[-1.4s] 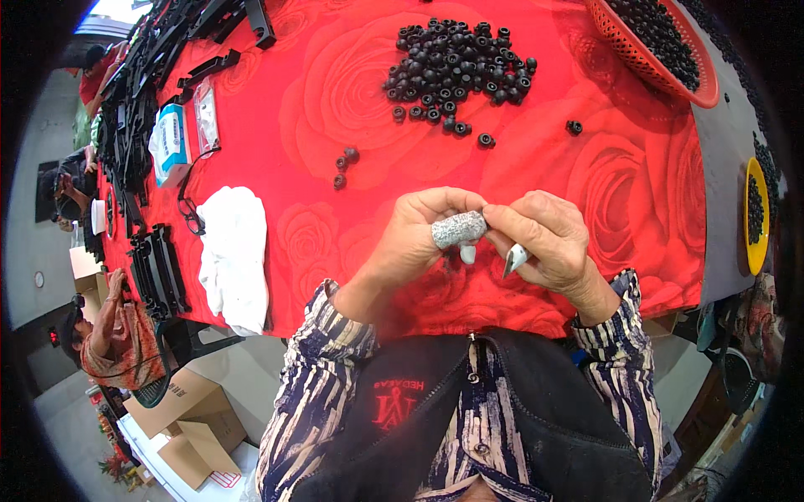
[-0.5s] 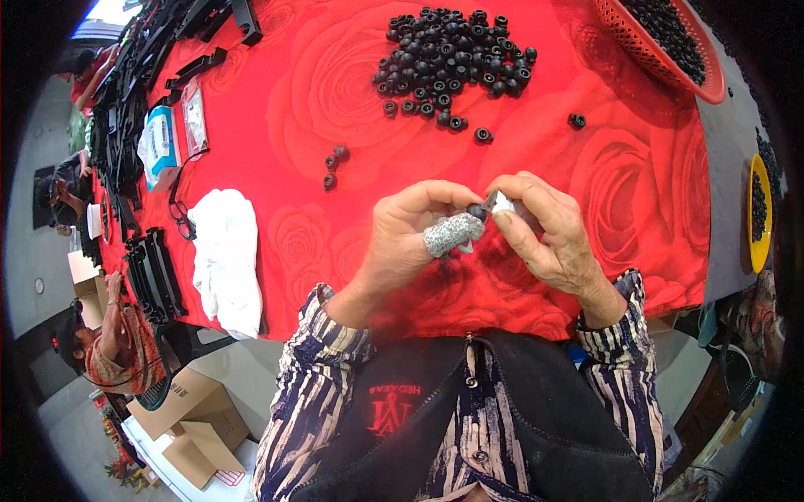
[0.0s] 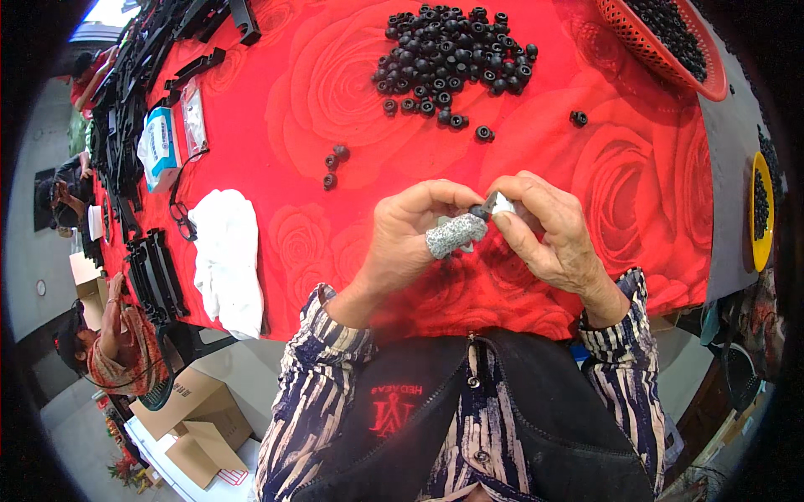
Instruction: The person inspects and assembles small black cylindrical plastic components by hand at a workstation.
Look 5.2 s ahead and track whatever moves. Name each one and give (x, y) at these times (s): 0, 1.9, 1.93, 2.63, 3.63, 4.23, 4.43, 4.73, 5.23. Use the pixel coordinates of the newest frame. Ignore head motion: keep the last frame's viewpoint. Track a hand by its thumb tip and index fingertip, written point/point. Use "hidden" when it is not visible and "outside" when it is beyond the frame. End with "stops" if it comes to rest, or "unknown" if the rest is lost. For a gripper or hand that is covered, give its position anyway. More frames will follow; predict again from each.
small blade with white taped handle: (500, 205) (499, 196) (500, 196) (507, 195) (504, 221) (500, 192) (497, 194) (493, 195) (504, 185)
small round black plastic cap: (479, 212) (482, 204) (482, 205) (478, 200) (476, 193) (479, 198) (479, 200) (479, 197) (393, 149)
left hand: (470, 225)/(475, 197) (476, 218)/(478, 191) (476, 218)/(479, 191) (473, 210)/(475, 190) (467, 199)/(470, 185) (470, 209)/(471, 183) (473, 214)/(474, 189) (472, 211)/(474, 187) (397, 157)/(388, 143)
right hand: (499, 217)/(497, 193) (498, 211)/(497, 188) (498, 211)/(497, 188) (502, 216)/(498, 189) (503, 224)/(488, 186) (502, 204)/(497, 177) (500, 207)/(495, 181) (496, 208)/(493, 183) (504, 197)/(502, 180)

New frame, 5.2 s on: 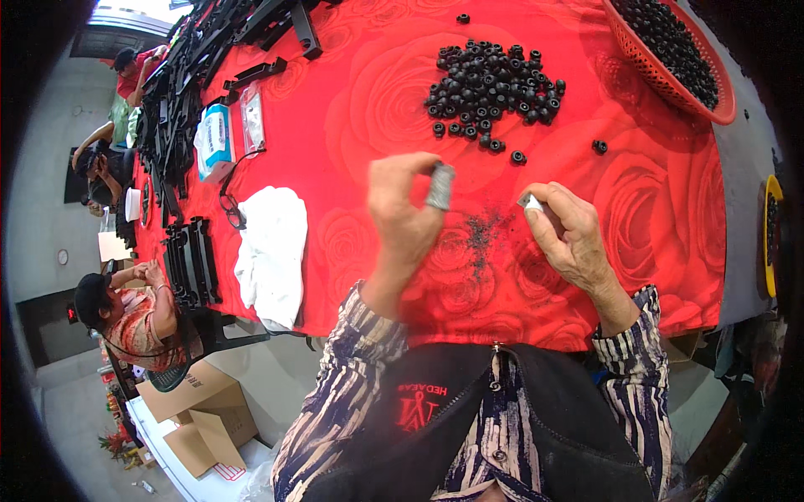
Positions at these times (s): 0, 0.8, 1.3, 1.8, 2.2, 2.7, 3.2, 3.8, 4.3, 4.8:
small blade with white taped handle: (530, 203) (544, 168) (544, 198) (522, 217) (524, 245) (537, 233) (526, 212) (523, 215) stops
small round black plastic cap: (437, 166) (404, 164) stops
small round black plastic cap: (518, 158) (513, 183) (511, 198) (509, 213) (511, 244) (506, 218) stops
left hand: (439, 173)/(433, 160) (518, 163)/(513, 142) (503, 191)/(505, 184) (497, 208)/(510, 198) (499, 233)/(512, 233) (499, 224)/(508, 212) (501, 232)/(507, 211) (502, 233)/(508, 213) stops
right hand: (530, 213)/(529, 199) (547, 174)/(530, 173) (525, 202)/(526, 179) (513, 228)/(515, 199) (520, 251)/(511, 224) (526, 239)/(521, 207) (528, 222)/(522, 200) (527, 226)/(521, 207) (525, 226)/(520, 212) (526, 225)/(521, 214)

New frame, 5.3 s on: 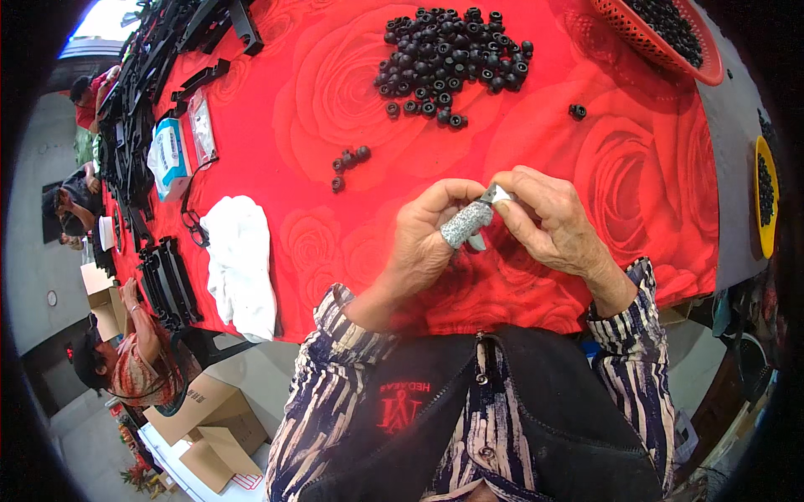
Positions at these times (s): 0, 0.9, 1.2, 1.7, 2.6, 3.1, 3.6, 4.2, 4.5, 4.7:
small blade with white taped handle: (498, 193) (498, 192) (498, 192) (494, 200) (502, 220) (516, 199) (504, 190) (506, 187) (518, 180) (511, 185)
small round black plastic cap: (484, 202) (482, 198) (480, 201) (481, 201) (478, 198) (370, 144) (358, 125) stops
small round black plastic cap: (443, 115) (443, 115) (443, 115) (443, 115) (443, 115) (443, 115) (446, 114) (449, 149) (483, 176) (488, 183)
left hand: (481, 217)/(486, 193) (479, 213)/(481, 189) (477, 216)/(480, 189) (476, 213)/(481, 194) (471, 205)/(473, 188) (378, 149)/(365, 137) (446, 128)/(437, 110) (450, 155)/(441, 141) (470, 175)/(468, 162) (469, 184)/(471, 163)
right hand: (502, 203)/(497, 191) (501, 204)/(496, 189) (501, 205)/(496, 190) (499, 213)/(494, 196) (504, 221)/(488, 190) (509, 207)/(499, 184) (504, 195)/(496, 175) (506, 195)/(497, 175) (506, 190)/(501, 169) (499, 197)/(497, 170)

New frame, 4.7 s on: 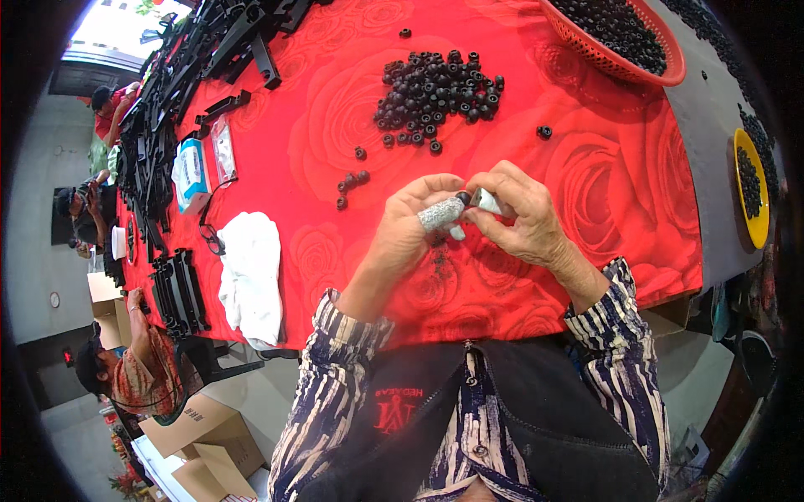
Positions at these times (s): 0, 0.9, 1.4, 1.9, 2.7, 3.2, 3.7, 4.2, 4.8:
small blade with white taped handle: (486, 201) (491, 230) (479, 201) (478, 200) (478, 202) stops
small round black plastic cap: (464, 198) (463, 220) (454, 207) (456, 208) (459, 208) stops
left hand: (450, 201)/(453, 185) (460, 225)/(471, 217) (456, 221)/(463, 199) (457, 222)/(464, 202) (456, 221)/(463, 201) (457, 221)/(464, 200) (458, 222)/(465, 203) stops
right hand: (477, 212)/(474, 188) (484, 235)/(471, 208) (484, 209)/(475, 192) stops

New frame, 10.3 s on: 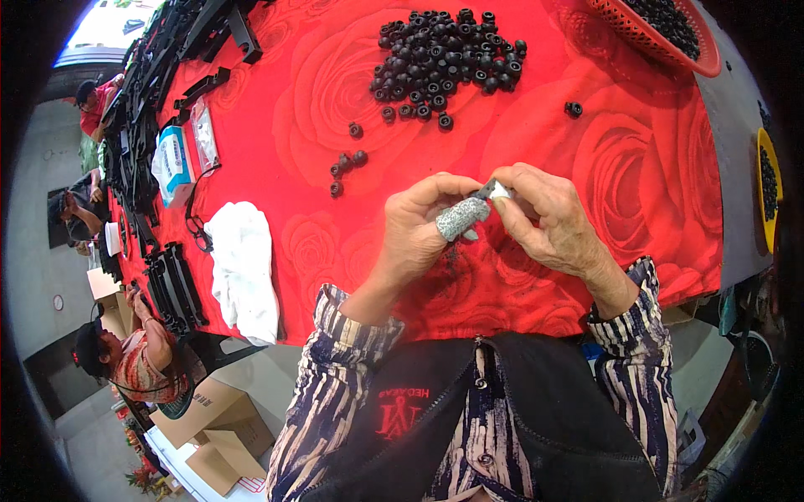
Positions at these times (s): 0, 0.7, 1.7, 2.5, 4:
small blade with white taped handle: (498, 190) (516, 198) (519, 247) (532, 272) (548, 224)
small round black plastic cap: (480, 196) (483, 207) (489, 215) (493, 221) (496, 216)
left hand: (475, 207)/(478, 187) (484, 225)/(480, 193) (477, 216)/(490, 204) (483, 232)/(486, 214) (484, 215)/(499, 209)
right hand: (500, 204)/(498, 187) (495, 214)/(496, 197) (504, 224)/(489, 205) (504, 236)/(504, 225) (522, 214)/(498, 178)

